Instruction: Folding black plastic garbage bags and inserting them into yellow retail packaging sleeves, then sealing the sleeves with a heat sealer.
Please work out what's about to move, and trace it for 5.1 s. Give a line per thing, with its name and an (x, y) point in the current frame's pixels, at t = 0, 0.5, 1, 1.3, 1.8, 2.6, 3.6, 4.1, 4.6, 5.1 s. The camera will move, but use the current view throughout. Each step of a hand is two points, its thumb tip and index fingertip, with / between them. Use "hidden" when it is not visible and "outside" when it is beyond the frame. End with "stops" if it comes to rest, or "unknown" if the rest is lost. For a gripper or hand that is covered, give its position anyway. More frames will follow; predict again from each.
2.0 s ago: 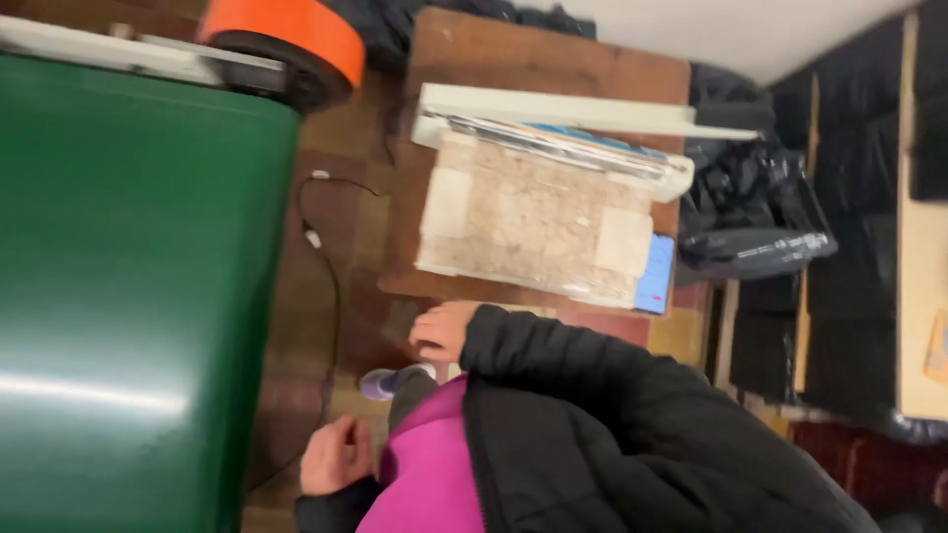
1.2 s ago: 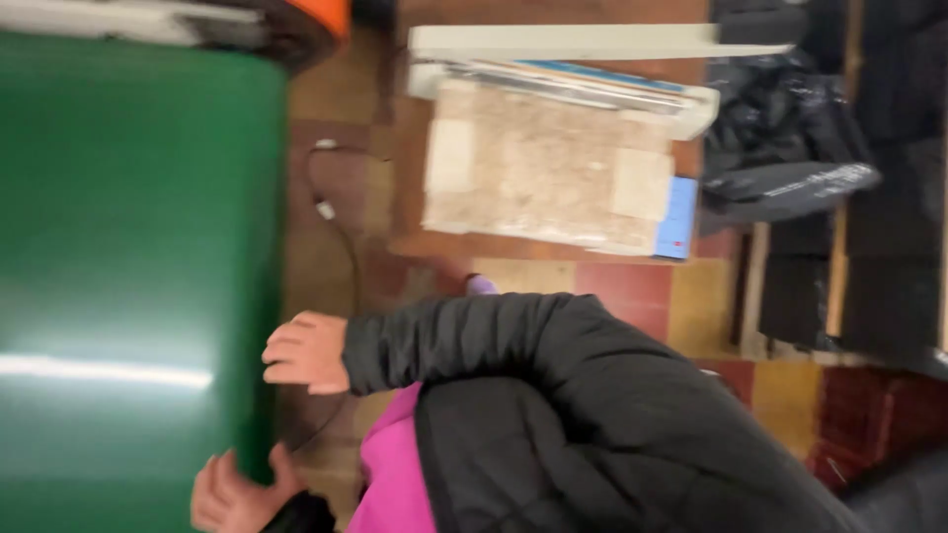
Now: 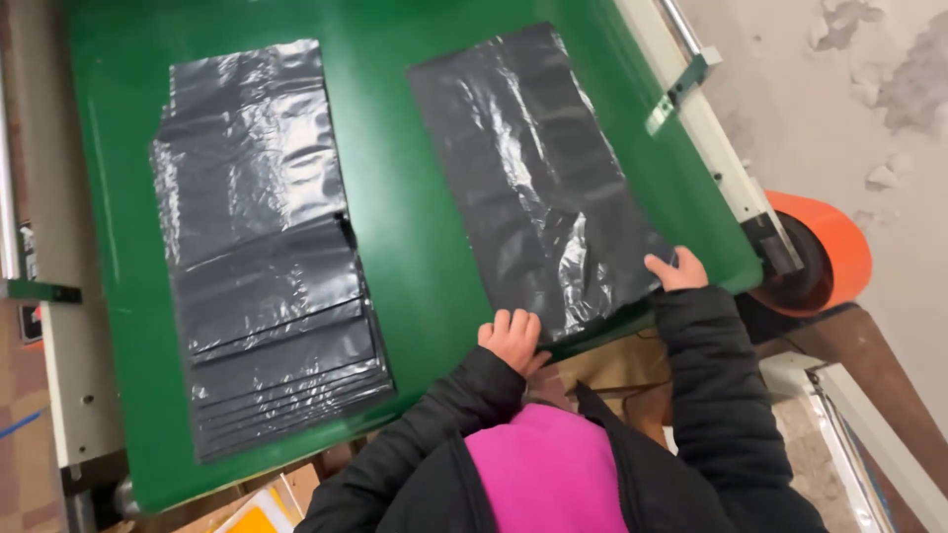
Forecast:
stack of black garbage bags: (536, 185) (536, 180) (504, 185) (507, 174) (520, 207) (519, 215) (520, 223) stops
stack of black garbage bags: (267, 244) (267, 244) (267, 244) (267, 244) (267, 244) (267, 244) (99, 329) (57, 364) (38, 362) (85, 191)
left hand: (545, 357)/(535, 316) (497, 298)/(495, 284) (451, 204)/(447, 196) (453, 189)/(451, 181) (420, 203)/(417, 197) (516, 231)/(470, 185) (257, 408)/(252, 396) (291, 443)/(253, 406) (234, 452)/(219, 422) (234, 257)/(224, 243)
right hand: (644, 261)/(657, 251) (672, 232)/(658, 237) (548, 138)/(581, 112) (543, 97)/(546, 97) (591, 203)/(590, 189) (527, 207)/(541, 161) (375, 291)/(384, 281) (337, 322)/(353, 311) (361, 344)/(349, 336) (325, 141)/(336, 117)

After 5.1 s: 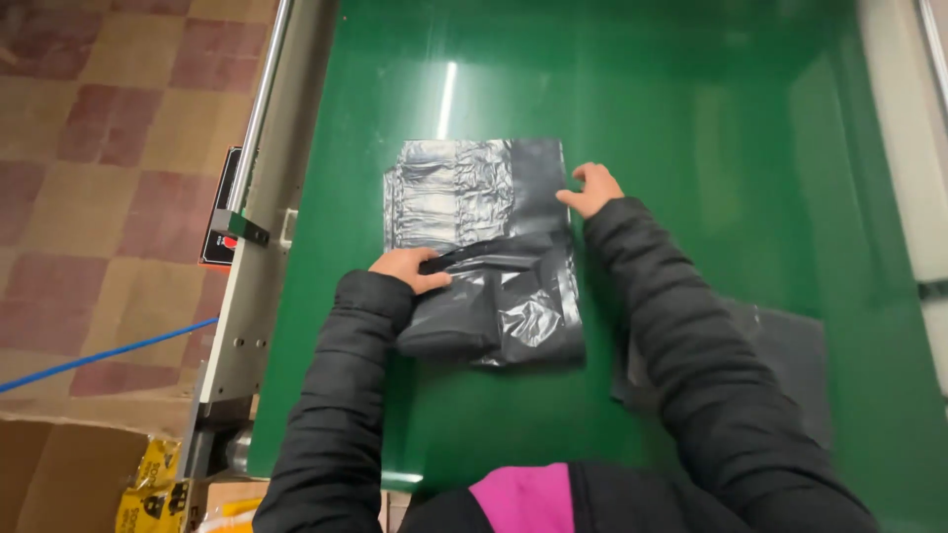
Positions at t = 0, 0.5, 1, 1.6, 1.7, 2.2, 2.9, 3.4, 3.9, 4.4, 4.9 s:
stack of black garbage bags: (483, 252) (482, 248) (479, 252) (482, 259) (477, 267) (467, 291) (468, 277) (477, 357) (470, 364) (475, 362) (472, 354)
left hand: (447, 280)/(435, 258) (425, 314)/(411, 307) (412, 321)/(397, 326) (400, 340)/(397, 338) (401, 348)/(391, 348) (446, 369)/(400, 335) (465, 310)/(467, 300) (350, 289)/(399, 290) (478, 344)/(447, 294) (419, 435)/(417, 424) (408, 398)/(393, 398)
right hand: (559, 194)/(577, 174) (542, 188)/(566, 178) (549, 331)/(583, 299) (567, 365)/(582, 330) (565, 371)/(577, 338) (535, 376)/(533, 337) (516, 213)/(519, 203) (583, 366)/(558, 364) (470, 359)/(485, 309) (542, 433)/(540, 421) (534, 388)/(548, 387)

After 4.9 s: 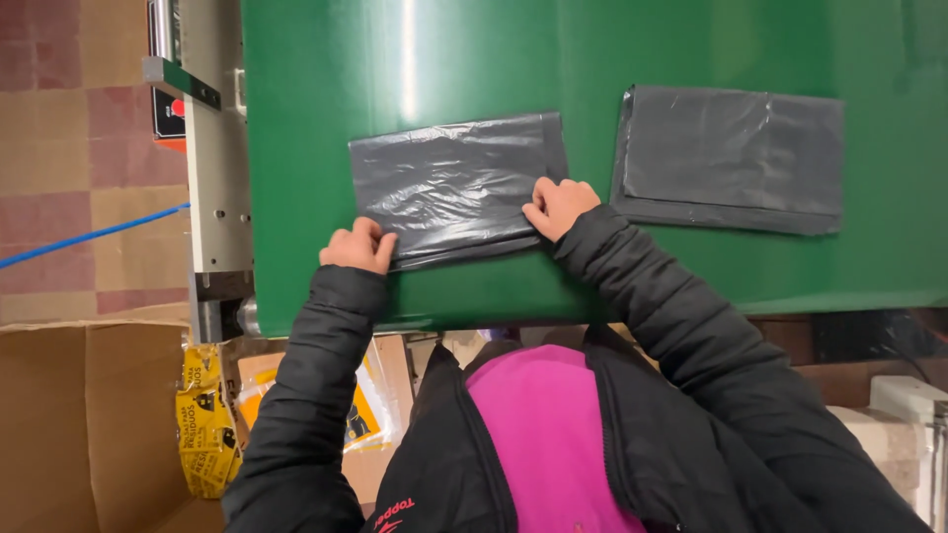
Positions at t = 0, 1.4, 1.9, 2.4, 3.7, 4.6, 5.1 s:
stack of black garbage bags: (459, 190) (545, 201) (480, 224) (508, 219) (557, 275) (533, 258) (549, 192)
yellow printed packaging sleeve: (311, 400) (311, 400) (311, 400) (313, 405) (483, 133) (499, 128) (530, 144)
left hand: (398, 235)/(383, 238) (485, 161)/(472, 151) (290, 361)/(279, 362) (369, 384)/(363, 389) (527, 216)/(513, 185) (463, 211)/(456, 209) (467, 180)/(466, 178)
right hand: (526, 207)/(541, 204) (613, 203)/(662, 141) (494, 217)/(501, 204) (533, 204)/(545, 208) (587, 259)/(575, 231) (565, 186)/(568, 194) (615, 149)/(613, 164)

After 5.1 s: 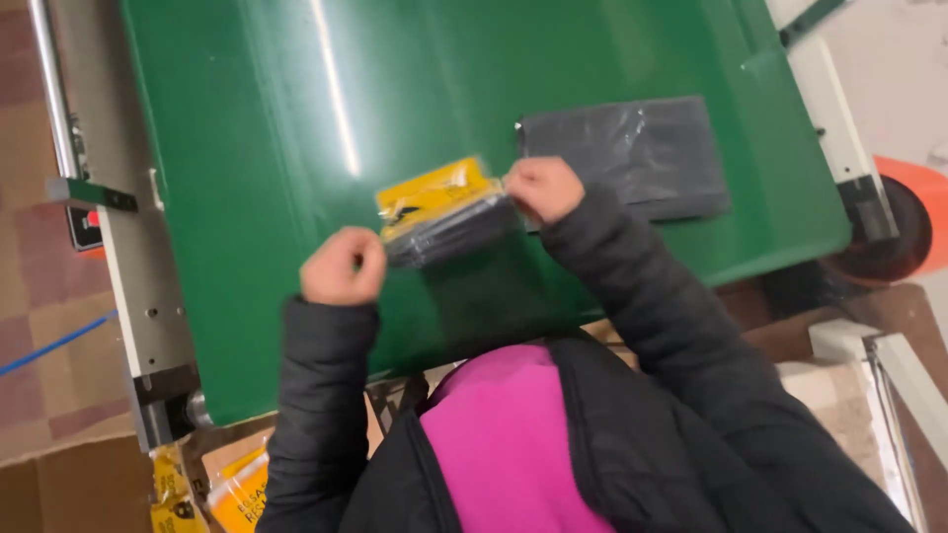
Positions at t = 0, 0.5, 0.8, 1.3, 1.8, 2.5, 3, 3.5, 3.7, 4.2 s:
stack of black garbage bags: (630, 160) (630, 160) (630, 160) (641, 165) (656, 194) (631, 190) (635, 181) (671, 266) (691, 290) (607, 291)
stack of black garbage bags: (456, 237) (412, 152) hidden hidden hidden hidden hidden hidden hidden hidden
yellow printed packaging sleeve: (436, 195) (380, 132) (472, 226) (461, 239) stops
yellow printed packaging sleeve: (240, 492) (240, 492) (240, 492) (240, 492) (240, 492) (299, 497) (303, 478) (519, 197) (566, 185) (556, 166)
left hand: (375, 245)/(374, 243) (299, 187)/(303, 186) (497, 282)/(496, 283) (619, 228)/(616, 224) (630, 155)/(601, 163) (356, 435)/(353, 438) (323, 465)/(326, 468) (587, 213)/(588, 210) (621, 231)/(606, 214) (642, 234)/(634, 195)
right hand: (509, 185)/(512, 198) (473, 91)/(476, 102) (612, 235)/(612, 218) (638, 242)/(641, 196) (723, 209)/(698, 207) (654, 190)/(656, 186) (652, 188)/(651, 183) (720, 259)/(711, 233) (749, 284)/(735, 261) (645, 275)/(635, 250)

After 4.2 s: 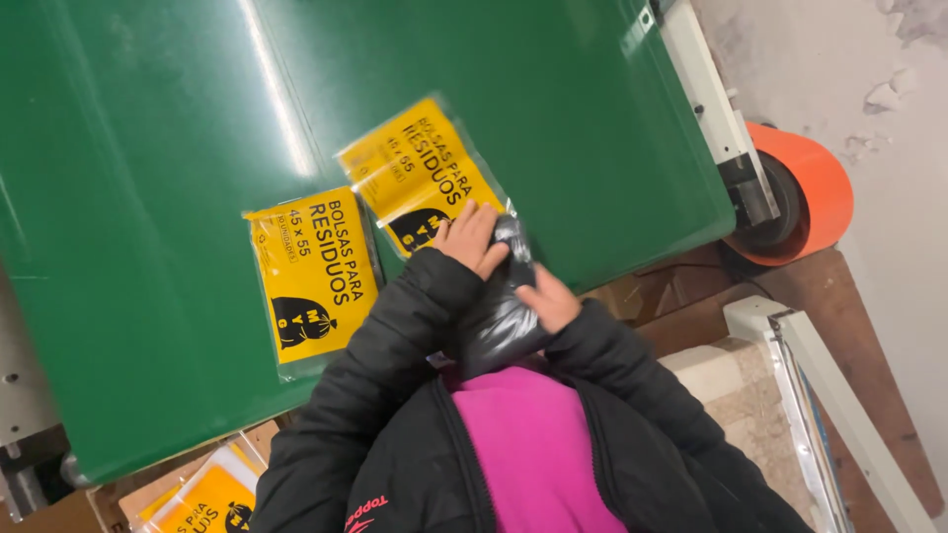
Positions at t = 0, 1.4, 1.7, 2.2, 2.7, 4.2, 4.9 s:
stack of black garbage bags: (496, 303) (468, 305) (430, 278) hidden hidden hidden hidden
yellow printed packaging sleeve: (313, 277) (313, 277) (313, 277) (313, 277) (313, 277) (751, 467) (729, 498)
yellow printed packaging sleeve: (424, 181) (459, 208) (426, 227) (324, 285) (309, 283) (688, 460) (749, 471)
left hand: (503, 251)/(492, 210) (411, 287)/(410, 282) (360, 275)/(353, 270) (264, 379)/(262, 365) (315, 357)/(294, 317) (625, 423)/(634, 409) (767, 418)/(759, 412)
right hand: (519, 289)/(512, 262) (515, 262)/(516, 271) (489, 248)/(494, 252) (407, 327)/(411, 326) (384, 329)/(385, 340) outside/(778, 492) (819, 512)/(803, 499)

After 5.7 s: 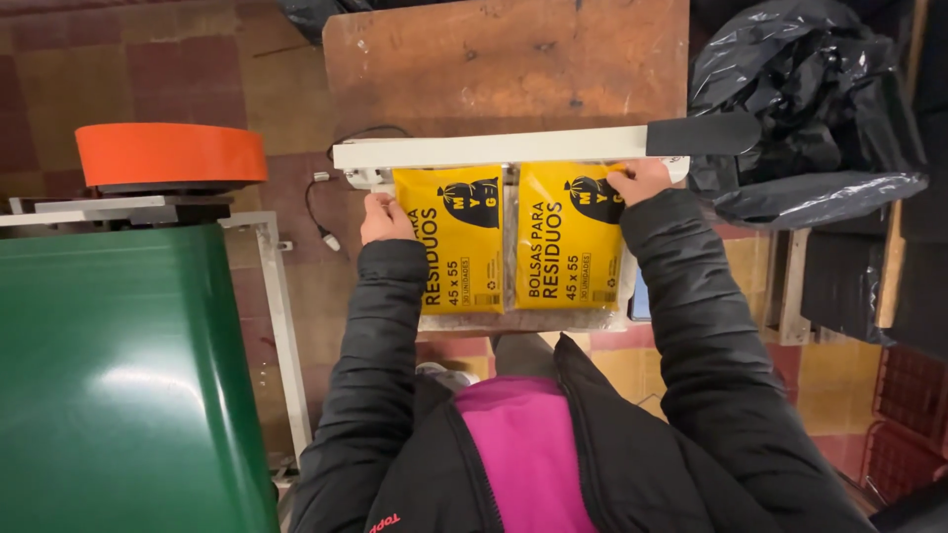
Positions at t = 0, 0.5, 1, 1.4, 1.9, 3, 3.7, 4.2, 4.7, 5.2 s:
white heat sealer lever arm: (541, 145) (541, 145) (541, 145) (516, 152) (508, 155) (500, 156) stops
left hand: (393, 200)/(388, 198) (492, 246)/(466, 195) (541, 257)/(524, 199) (559, 260)/(566, 201) (546, 270)/(544, 213) (476, 280)/(449, 236) stops
right hand: (610, 173)/(616, 166) (520, 241)/(531, 184) (562, 133)/(583, 104) (570, 133)/(594, 123) (562, 142)/(585, 134) (559, 145)/(580, 139) stops

